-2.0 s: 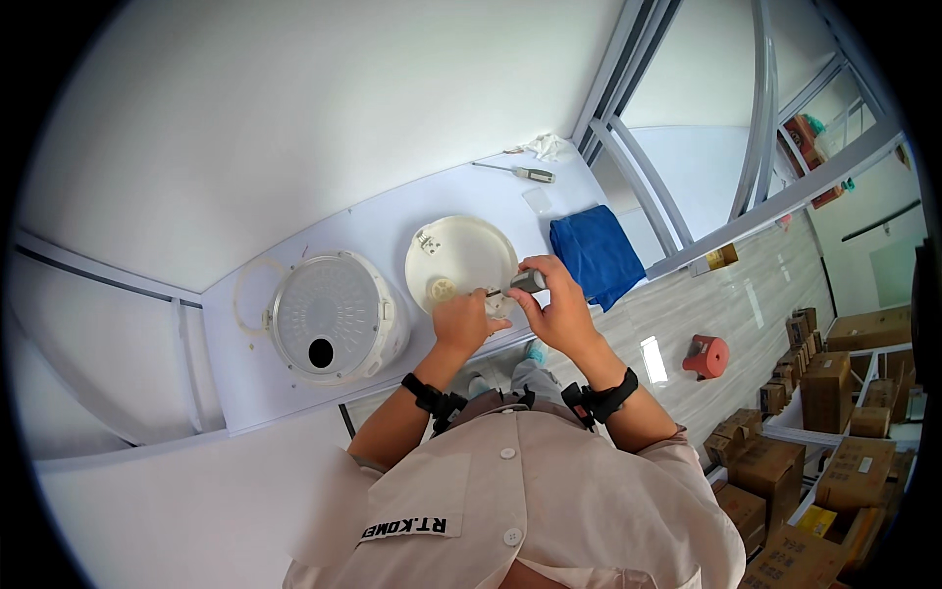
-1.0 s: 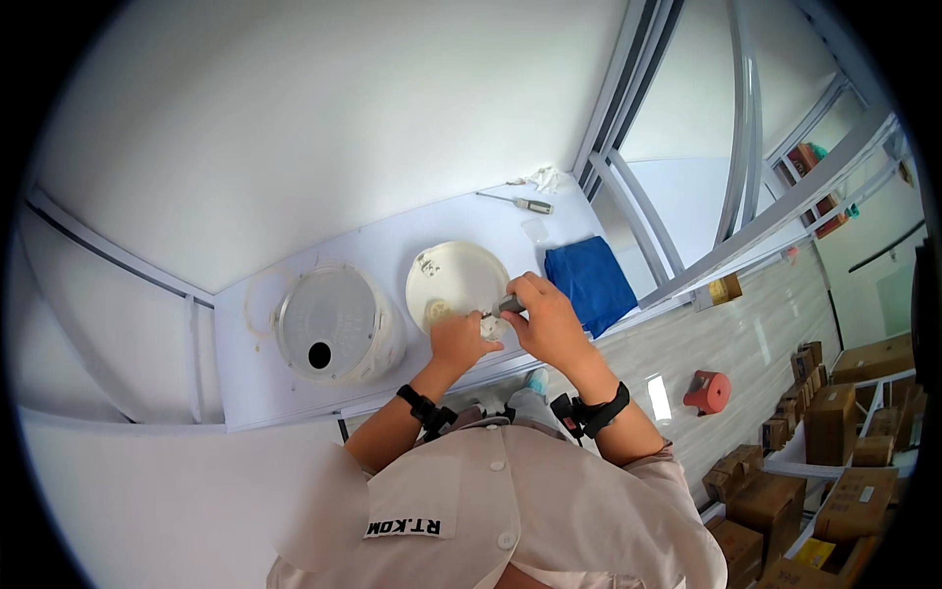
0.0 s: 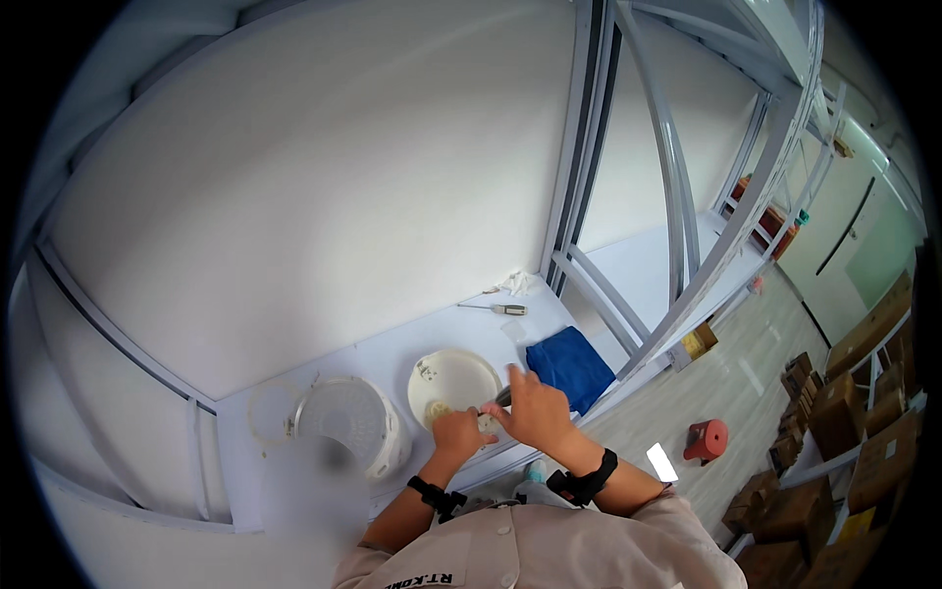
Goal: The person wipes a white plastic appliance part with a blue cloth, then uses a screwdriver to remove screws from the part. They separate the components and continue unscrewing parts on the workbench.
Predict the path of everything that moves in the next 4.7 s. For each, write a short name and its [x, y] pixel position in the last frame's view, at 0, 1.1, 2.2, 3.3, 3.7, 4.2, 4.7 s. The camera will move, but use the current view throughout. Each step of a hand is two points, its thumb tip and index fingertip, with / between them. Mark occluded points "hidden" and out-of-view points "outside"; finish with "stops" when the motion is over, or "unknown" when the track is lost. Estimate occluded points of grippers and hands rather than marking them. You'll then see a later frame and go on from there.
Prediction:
left hand: [497, 441]/[474, 423] [494, 444]/[472, 419] [495, 444]/[473, 420] [494, 442]/[472, 420] [495, 440]/[473, 420] [496, 437]/[474, 420] [480, 424]/[475, 417]
right hand: [500, 409]/[509, 388] [494, 420]/[486, 395] [484, 411]/[500, 389] [490, 402]/[501, 389] [503, 411]/[499, 387] [493, 410]/[490, 385] [485, 409]/[483, 384]

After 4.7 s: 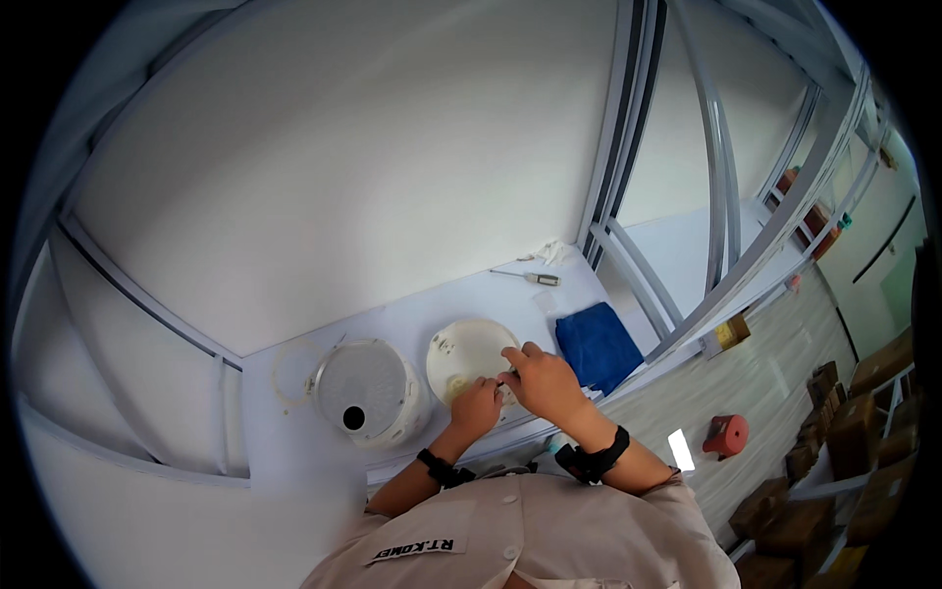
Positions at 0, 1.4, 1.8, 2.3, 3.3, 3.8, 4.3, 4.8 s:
screwdriver with thick gray handle: [512, 374] [548, 353] [555, 344] [595, 336] [606, 336] [596, 341] [586, 346] [573, 345]
left hand: [502, 393]/[497, 386] [491, 371]/[487, 371] [514, 372]/[510, 368] [542, 385]/[537, 384] [533, 380]/[529, 379] [537, 382]/[529, 379] [521, 377]/[515, 365] [496, 402]/[480, 403]
right hand: [505, 381]/[506, 355] [540, 361]/[548, 336] [554, 352]/[559, 327] [595, 344]/[595, 320] [609, 344]/[605, 320] unknown

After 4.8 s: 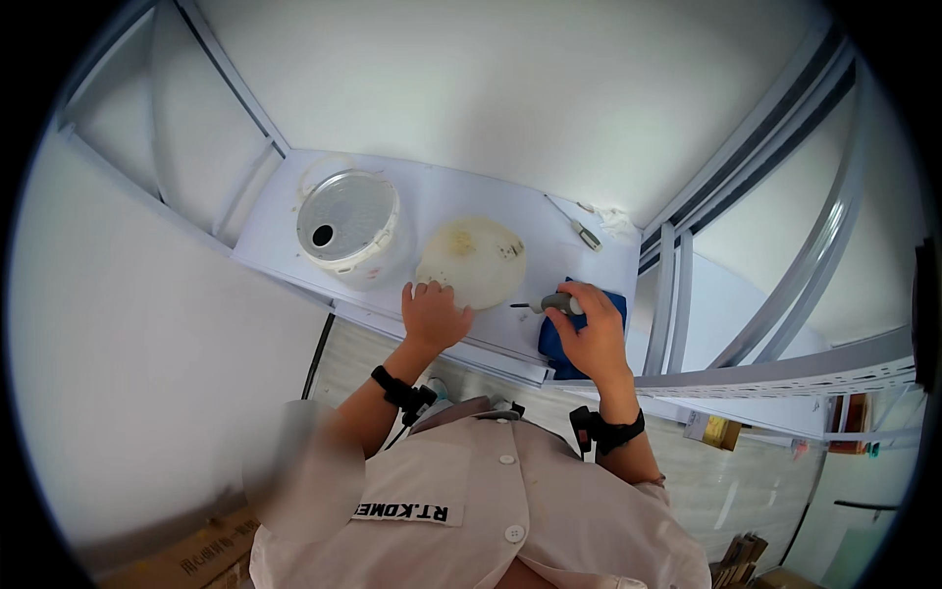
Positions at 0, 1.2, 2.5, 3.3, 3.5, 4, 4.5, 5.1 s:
screwdriver with thick gray handle: [552, 303] [531, 295] [497, 300] [506, 299] [506, 303] [495, 300] [496, 307] [503, 309]
left hand: [463, 309]/[449, 300] [497, 326]/[478, 293] [473, 329]/[481, 304] [471, 333]/[481, 312] stops
right hand: [551, 311]/[562, 288] [529, 304]/[544, 283] [492, 303]/[510, 289] [502, 293]/[528, 300] [505, 300]/[528, 305] [497, 312]/[498, 297] [504, 303]/[519, 298] [512, 319]/[526, 298]

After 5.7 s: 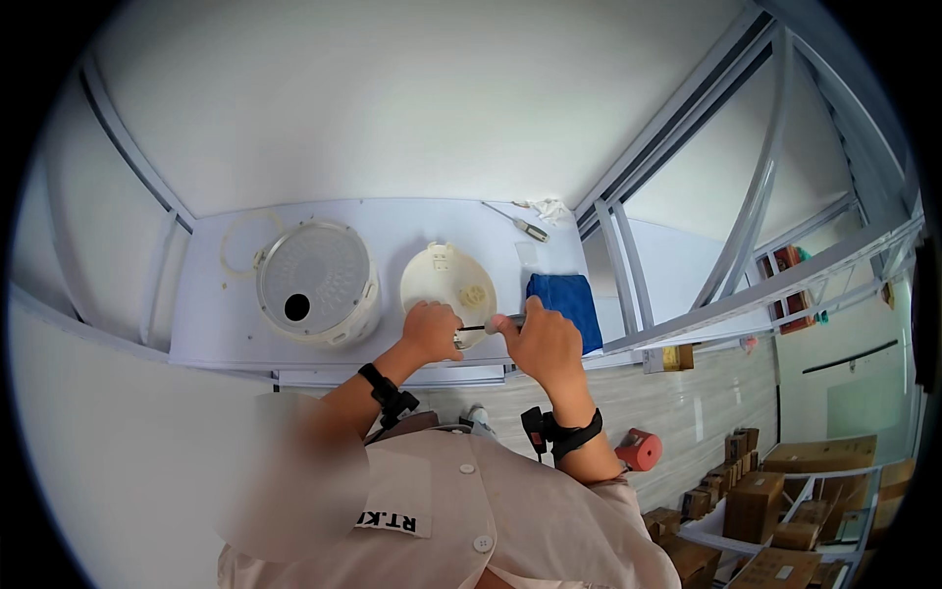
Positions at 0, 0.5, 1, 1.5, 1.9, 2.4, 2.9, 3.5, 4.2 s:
screwdriver with thick gray handle: [500, 324] [499, 324] [497, 318] [503, 317] [502, 317] [506, 323] [508, 322] [508, 314] [538, 299]
left hand: [455, 359]/[455, 333] [455, 357]/[455, 333] [456, 357]/[454, 332] [456, 356]/[454, 332] [457, 356]/[455, 332] [456, 358]/[456, 332] [465, 355]/[458, 331] [455, 332]/[453, 331] [441, 323]/[432, 327]
right hand: [509, 331]/[525, 317] [503, 332]/[509, 311] [498, 324]/[505, 299] [506, 322]/[514, 304] [505, 321]/[511, 300] [518, 329]/[523, 307] [514, 322]/[527, 301] [504, 318]/[520, 293] [534, 303]/[554, 280]

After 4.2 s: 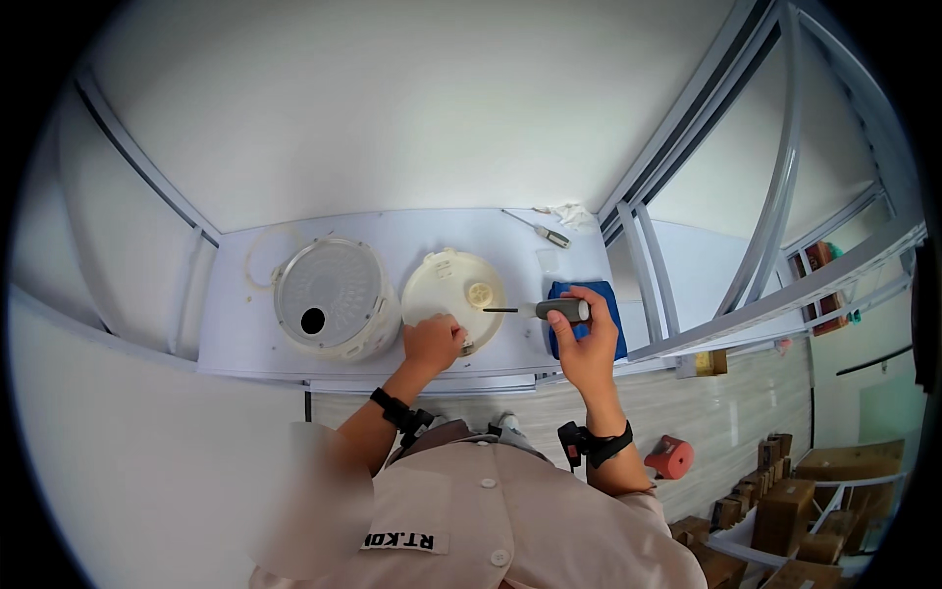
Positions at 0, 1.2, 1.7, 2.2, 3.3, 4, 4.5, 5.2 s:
screwdriver with thick gray handle: [552, 309] [615, 317] [613, 316] [605, 309] [499, 312] [502, 315] stops
left hand: [461, 333]/[453, 337] [510, 354]/[508, 351] [507, 340]/[508, 338] [511, 346]/[508, 333] [477, 354]/[448, 325] [473, 361]/[460, 332] stops
right hand: [548, 313]/[568, 289] [616, 321]/[628, 298] [613, 320]/[623, 296] [604, 315]/[614, 290] [496, 318]/[507, 294] [496, 320]/[512, 298] stops

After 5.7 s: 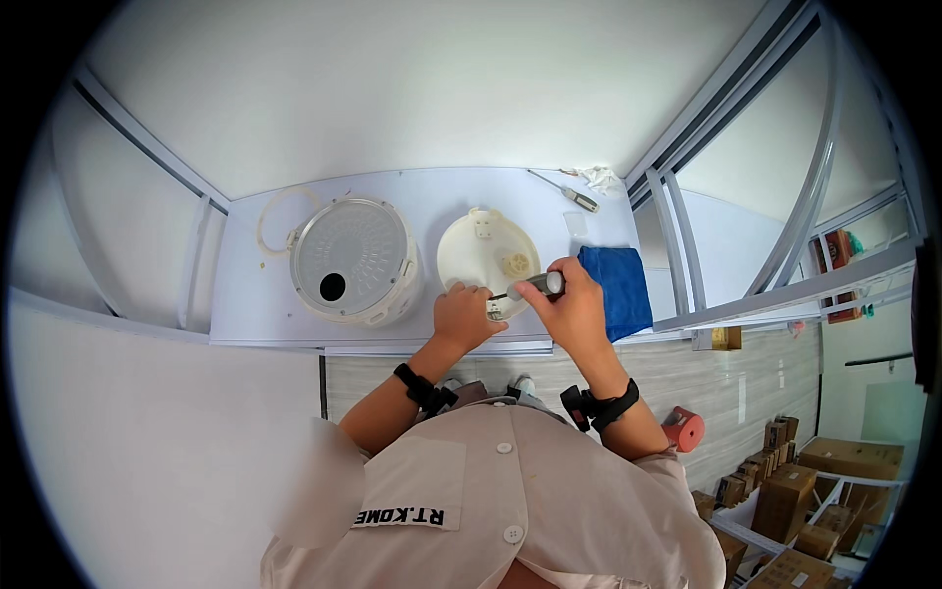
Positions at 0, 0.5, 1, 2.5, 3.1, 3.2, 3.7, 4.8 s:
screwdriver with thick gray handle: [534, 286] [523, 288] [517, 288] [508, 271] [505, 282] [504, 281] stops
left hand: [502, 328]/[487, 302] [501, 327]/[485, 303] [495, 321]/[479, 299] [496, 327]/[475, 300] [493, 327]/[477, 300] [494, 328]/[476, 299] [493, 328]/[479, 295] [478, 304]/[475, 300]
right hand: [518, 285]/[548, 271] [522, 294]/[531, 278] [532, 298]/[538, 273] [503, 276]/[507, 243] [504, 284]/[504, 253] [508, 280]/[506, 250] [494, 290]/[488, 252] [495, 285]/[508, 237]

